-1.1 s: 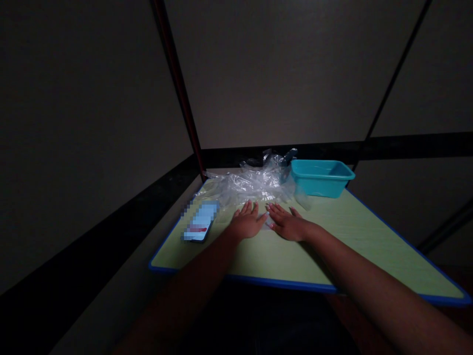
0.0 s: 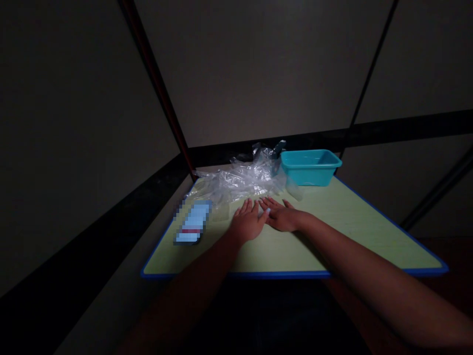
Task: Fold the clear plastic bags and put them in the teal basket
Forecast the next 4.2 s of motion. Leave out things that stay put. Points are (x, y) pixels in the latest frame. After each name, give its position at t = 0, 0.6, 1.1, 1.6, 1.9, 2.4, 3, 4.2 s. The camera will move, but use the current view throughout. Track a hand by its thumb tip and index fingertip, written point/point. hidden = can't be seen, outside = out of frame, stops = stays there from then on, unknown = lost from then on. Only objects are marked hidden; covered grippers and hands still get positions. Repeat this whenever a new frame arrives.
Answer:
folded clear plastic bag: (265, 215) (265, 216) (261, 216) (254, 217) (261, 215) (263, 216) stops
left hand: (267, 212)/(257, 202) (266, 210)/(267, 197) (255, 214)/(244, 203) (243, 194)/(247, 199) (250, 204)/(255, 204) (255, 212)/(252, 216) (255, 212)/(255, 212) (249, 218)/(257, 217)
right hand: (262, 219)/(258, 202) (264, 219)/(261, 201) (268, 221)/(264, 202) (269, 222)/(265, 202) (273, 207)/(270, 200) (273, 204)/(276, 203) (271, 206)/(276, 204) (275, 208)/(275, 209)

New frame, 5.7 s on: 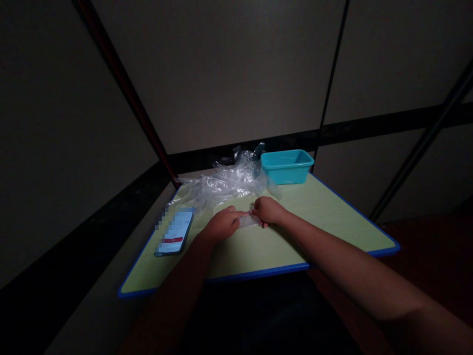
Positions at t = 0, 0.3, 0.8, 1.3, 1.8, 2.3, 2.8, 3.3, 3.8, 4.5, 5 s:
folded clear plastic bag: (246, 219) (246, 219) (245, 218) (246, 218) (247, 216) (252, 215) (253, 216) (255, 214) (253, 211) (251, 211) (256, 210)
left hand: (238, 220)/(249, 214) (237, 219)/(246, 213) (230, 216)/(243, 215) (231, 218)/(244, 219) (234, 218)/(247, 217) (242, 217)/(250, 215) (252, 223)/(254, 217) (251, 225)/(253, 221) (250, 224)/(254, 221) (244, 224)/(256, 221) (245, 225)/(257, 220)
right hand: (251, 212)/(255, 219) (250, 213)/(254, 218) (255, 210)/(257, 215) (251, 207)/(256, 209) (254, 204)/(258, 207) (259, 204)/(263, 204) (257, 201)/(262, 204) (259, 202)/(262, 202) (250, 198)/(250, 193) (247, 201)/(247, 194) (253, 190)/(256, 205)

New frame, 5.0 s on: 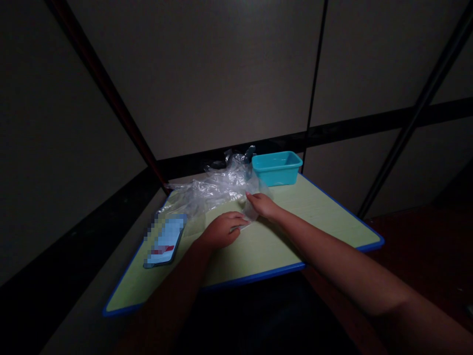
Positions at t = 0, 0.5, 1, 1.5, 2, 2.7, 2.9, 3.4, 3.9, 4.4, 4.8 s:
folded clear plastic bag: (248, 213) (247, 214) (243, 220) (241, 220) (237, 219) (237, 220) (237, 221) (236, 222) stops
left hand: (237, 229)/(250, 223) (238, 230)/(251, 224) (233, 205)/(240, 206) (215, 200)/(231, 207) (230, 209)/(229, 209) (233, 216)/(231, 211) (233, 214)/(230, 212) (229, 216)/(231, 213) (228, 219)/(231, 215) (227, 220)/(231, 217) (222, 214)/(225, 216)
right hand: (245, 193)/(248, 208) (250, 222)/(242, 207) (247, 211)/(247, 207) (247, 214)/(241, 204) (243, 224)/(233, 208) (247, 226)/(233, 206) (247, 226)/(232, 207) (238, 235)/(231, 209) (241, 238)/(231, 213) (243, 246)/(231, 221) (247, 253)/(230, 229)

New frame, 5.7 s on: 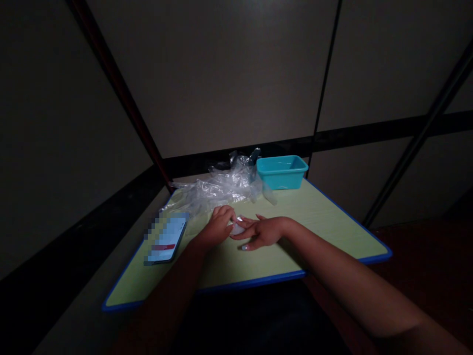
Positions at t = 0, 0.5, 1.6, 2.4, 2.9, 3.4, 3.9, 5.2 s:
left hand: (230, 225)/(235, 222) (230, 227)/(241, 221) (241, 229)/(238, 219) (228, 216)/(228, 219) (228, 215)/(228, 220) (222, 211)/(220, 219) (223, 208)/(225, 220) (214, 199)/(226, 210)
right hand: (245, 255)/(231, 238) (250, 215)/(247, 218) (249, 216)/(248, 217) (244, 233)/(244, 224) (244, 234)/(242, 228) (241, 232)/(241, 227) (240, 231)/(241, 226) (242, 218)/(240, 218)

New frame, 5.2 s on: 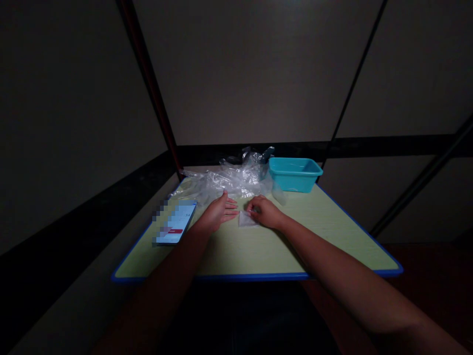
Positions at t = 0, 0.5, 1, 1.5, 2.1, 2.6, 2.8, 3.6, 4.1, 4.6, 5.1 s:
left hand: (225, 190)/(235, 203) (220, 189)/(229, 203) (220, 190)/(230, 202) (217, 189)/(227, 200) (219, 190)/(230, 201) (237, 192)/(243, 209) (239, 194)/(243, 211) (239, 198)/(243, 211) (241, 211)/(243, 210) (242, 218)/(246, 211) (245, 221)/(246, 212)
right hand: (249, 213)/(248, 213) (253, 211)/(250, 213) (250, 212)/(248, 211) (250, 214)/(248, 214) (249, 213)/(246, 212) (248, 213)/(245, 211) (249, 212)/(246, 211) (255, 219)/(249, 220) (253, 227)/(249, 216) (255, 222)/(253, 215) (257, 223)/(252, 218)

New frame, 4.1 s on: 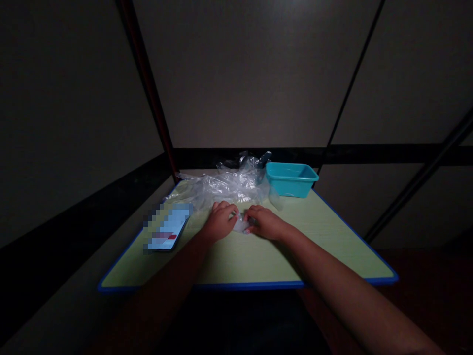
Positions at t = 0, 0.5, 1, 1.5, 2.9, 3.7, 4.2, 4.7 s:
left hand: (237, 216)/(240, 215) (238, 224)/(242, 217) (241, 227)/(243, 217) (241, 227)/(242, 217) (238, 209)/(237, 213) (242, 213)/(241, 219) (242, 216)/(242, 221) (243, 217)/(244, 222)
right hand: (249, 233)/(245, 222) (251, 228)/(249, 221) (253, 229)/(249, 223) (255, 221)/(251, 220) (254, 224)/(246, 227) (261, 207)/(257, 200) (263, 204)/(260, 196) (256, 204)/(253, 200)

